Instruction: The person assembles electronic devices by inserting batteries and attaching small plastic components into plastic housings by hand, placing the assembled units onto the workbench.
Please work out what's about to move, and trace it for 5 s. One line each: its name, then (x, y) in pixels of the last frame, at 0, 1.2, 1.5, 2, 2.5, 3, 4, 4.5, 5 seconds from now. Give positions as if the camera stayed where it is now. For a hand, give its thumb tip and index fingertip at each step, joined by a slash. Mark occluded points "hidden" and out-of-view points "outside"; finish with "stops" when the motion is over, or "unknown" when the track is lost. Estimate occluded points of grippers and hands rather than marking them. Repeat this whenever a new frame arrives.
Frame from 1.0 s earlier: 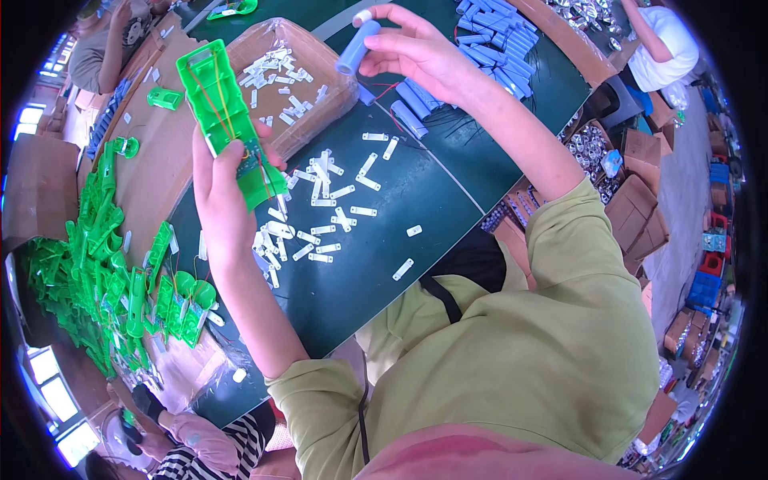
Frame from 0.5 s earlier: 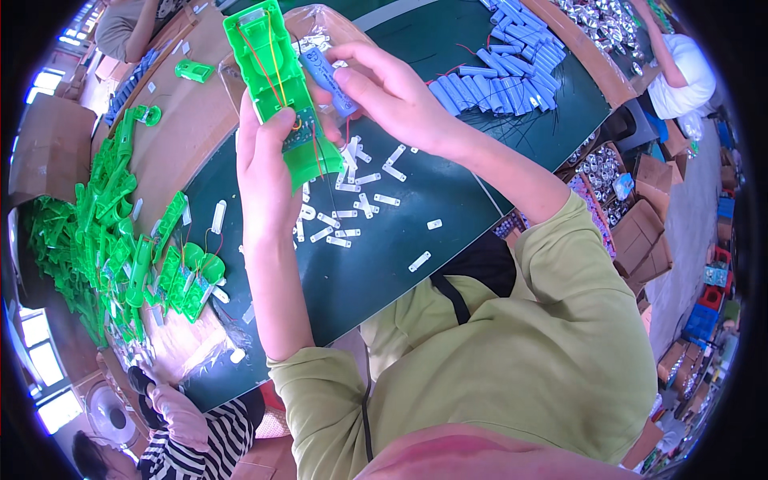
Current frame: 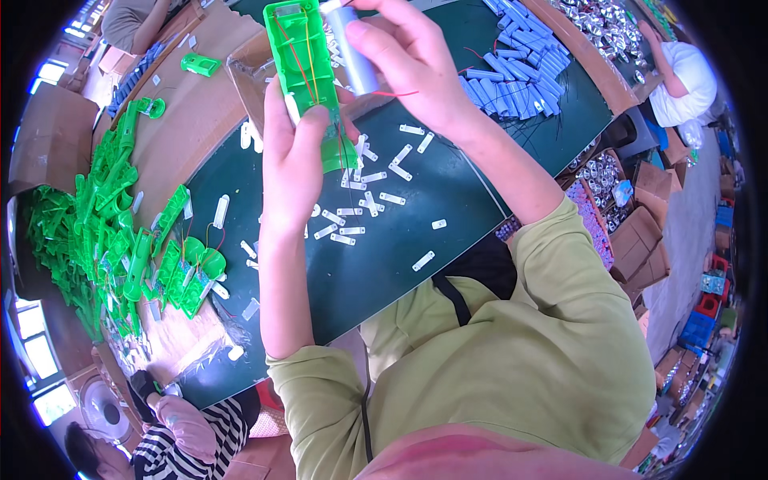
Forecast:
green plastic housing with circuit board: (308, 82) (279, 92) (150, 153) (158, 152) (173, 134) (239, 99) (273, 102) (259, 106) outside
blue cylindrical battery: (353, 50) (272, 65) (118, 128) (128, 123) (142, 108) (229, 74) (268, 71) (267, 68) outside
small white plastic piece: hidden hidden hidden hidden hidden (221, 29) (251, 30) hidden hidden
left hand: (320, 108)/(320, 69) (277, 103)/(282, 79) (141, 152)/(156, 126) (144, 150)/(161, 125) (160, 136)/(175, 111) (247, 107)/(239, 79) (274, 112)/(272, 82) (279, 101)/(280, 78) (195, 298)/(178, 272)
right hand: (344, 37)/(329, 18) (353, 24)/(344, 1) (343, 75)/(333, 73) (307, 114)/(299, 105) (302, 87)/(300, 87) (240, 15)/(244, 16) (256, 27)/(253, 17) (268, 54)/(256, 41) outside

